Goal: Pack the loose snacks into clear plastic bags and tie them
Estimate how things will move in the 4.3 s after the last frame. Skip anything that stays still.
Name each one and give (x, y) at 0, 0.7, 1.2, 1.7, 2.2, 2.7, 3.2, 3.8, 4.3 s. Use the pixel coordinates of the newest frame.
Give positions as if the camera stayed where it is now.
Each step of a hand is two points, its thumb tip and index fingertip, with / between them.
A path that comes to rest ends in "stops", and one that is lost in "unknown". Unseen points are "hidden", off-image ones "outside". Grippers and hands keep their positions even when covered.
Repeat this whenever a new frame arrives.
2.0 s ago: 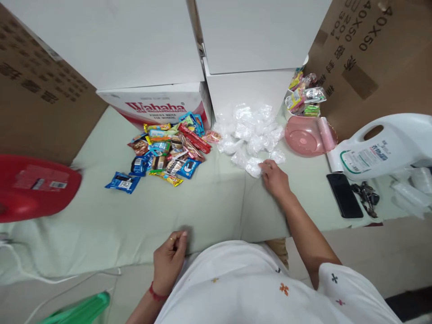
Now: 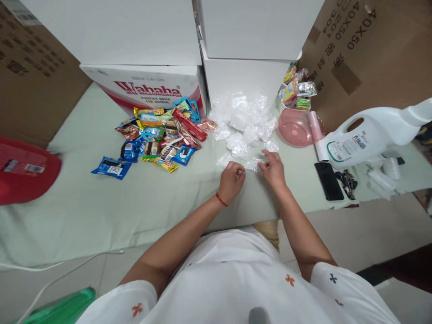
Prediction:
clear plastic wrap sheet: (252, 165) (243, 169) (237, 174) (235, 179) (242, 183) (244, 182) (251, 183) (247, 189) (248, 191)
left hand: (242, 174)/(244, 174) (236, 168)/(237, 167) (234, 169)/(232, 173) (232, 173)/(228, 179) (239, 180)/(238, 187) (245, 183)/(241, 187) (235, 180)/(238, 182) (226, 184)/(229, 188) (226, 197)/(222, 204)
right hand: (261, 163)/(260, 156) (250, 167)/(245, 167) (263, 177)/(262, 177) (249, 179)/(250, 182) (253, 179)/(248, 185) (250, 181)/(250, 184) (275, 173)/(265, 178) (270, 183)/(268, 185) (259, 181)/(260, 182)

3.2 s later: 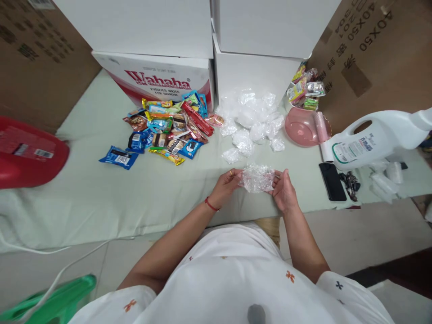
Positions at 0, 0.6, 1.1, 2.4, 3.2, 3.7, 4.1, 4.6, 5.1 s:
clear plastic wrap sheet: (258, 178) (255, 183) (256, 185) (264, 174) (254, 174) (258, 178) (254, 178) (258, 175) (189, 200)
crumpled clear plastic wrap: (232, 156) (232, 156) (232, 156) (232, 156) (232, 156) (232, 156) (232, 156) (232, 156) (232, 169)
left hand: (242, 174)/(244, 177) (234, 177)/(236, 182) (234, 189)/(229, 197) (241, 195)/(231, 177) (229, 193)/(232, 184) (237, 174)/(236, 177) (259, 200)/(250, 182) (246, 183)/(247, 185) (169, 192)/(170, 196)
right hand: (282, 169)/(271, 174) (277, 179)/(274, 181) (266, 176)/(266, 177) (289, 170)/(292, 172) (282, 180)/(282, 179) (286, 179)/(286, 179) (279, 174)/(279, 175) (266, 184)/(259, 183) (234, 179)/(228, 173)

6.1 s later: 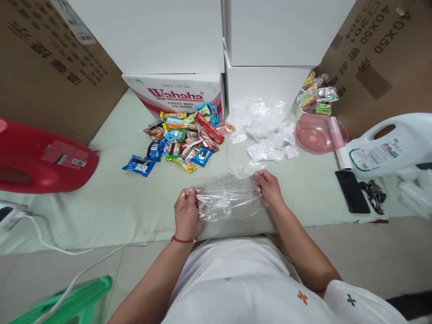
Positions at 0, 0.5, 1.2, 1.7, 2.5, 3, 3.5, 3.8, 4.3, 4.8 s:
bunch of red snack bars: (209, 130) (209, 130) (209, 130) (209, 130) (209, 130) (209, 134) (231, 178) (225, 191) stops
left hand: (195, 185)/(197, 193) (216, 199)/(220, 199) (218, 191)/(216, 175) (219, 203)/(219, 183) (214, 186)/(218, 173) stops
right hand: (254, 173)/(256, 177) (250, 180)/(252, 184) (271, 163)/(270, 162) (244, 200)/(244, 182) (231, 159)/(232, 155) (209, 144)/(216, 137) (234, 192)/(233, 180) (232, 200)/(227, 183) (244, 186)/(246, 179) (233, 199)/(234, 179)

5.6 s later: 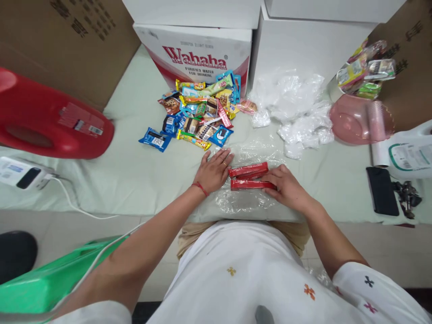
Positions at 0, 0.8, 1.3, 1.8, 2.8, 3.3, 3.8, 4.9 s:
red snack bar: (223, 114) (223, 114) (223, 114) (223, 114) (223, 114) (250, 142) (244, 166) (244, 166)
left hand: (229, 168)/(236, 155) (229, 168)/(235, 155) (230, 168)/(235, 155) (230, 168)/(235, 155) (229, 168)/(235, 156) (228, 166)/(233, 154) (213, 169)/(221, 159) (238, 211)/(230, 182)
right hand: (263, 189)/(258, 183) (254, 180)/(246, 170) (251, 187)/(246, 178) (251, 178)/(249, 164) (233, 125)/(236, 128) (257, 146)/(253, 142) (277, 182)/(272, 180) (273, 163)/(273, 166)

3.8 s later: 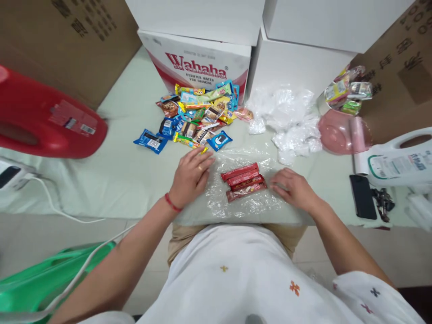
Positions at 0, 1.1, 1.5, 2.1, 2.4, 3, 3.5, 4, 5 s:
clear plastic wrap sheet: (243, 187) (243, 179) (241, 174) (242, 172) (241, 172) (239, 176) (245, 177) (243, 174) (252, 175)
bunch of red snack bars: (245, 184) (245, 184) (245, 184) (245, 184) (245, 184) (243, 177) (244, 179) (242, 175) (253, 175)
red snack bar: (240, 171) (240, 171) (240, 171) (240, 171) (240, 171) (242, 169) (243, 171) (241, 169) (251, 171)
left hand: (210, 173)/(218, 163) (233, 214)/(227, 185) (213, 180)/(212, 179) (242, 191)/(251, 182) (239, 191)/(249, 183) (237, 191)/(249, 185) (230, 178)/(218, 168) (239, 177)/(239, 178) (260, 190)/(260, 193)
right hand: (270, 187)/(266, 184) (267, 169)/(267, 171) (266, 170)/(268, 174) (268, 160)/(269, 165) (247, 153)/(242, 148) (257, 192)/(248, 193) (255, 199)/(241, 194) (246, 192)/(235, 183) (271, 174)/(255, 177)

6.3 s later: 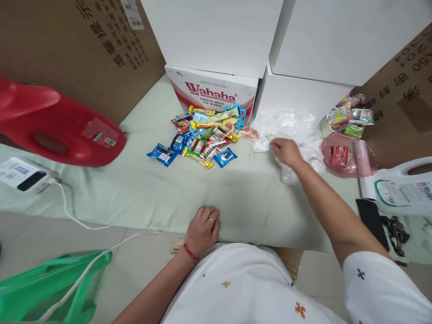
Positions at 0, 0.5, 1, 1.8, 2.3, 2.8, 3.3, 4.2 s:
clear plastic wrap sheet: (262, 144) (260, 167) (257, 179) (256, 192) (251, 233) (251, 218) (267, 212) (254, 219)
left hand: (217, 218)/(222, 215) (215, 198)/(219, 200) (248, 186)/(249, 188) (250, 188)/(246, 189) (241, 221)/(236, 210) (260, 230)/(254, 228) (239, 210)/(232, 204) (238, 205)/(247, 194)
right hand: (276, 146)/(271, 143) (264, 163)/(262, 162) (279, 181)/(274, 180) (273, 192)/(270, 190) (272, 221)/(272, 221) (263, 226)/(263, 223) (296, 224)/(293, 222) (283, 226)/(279, 227)

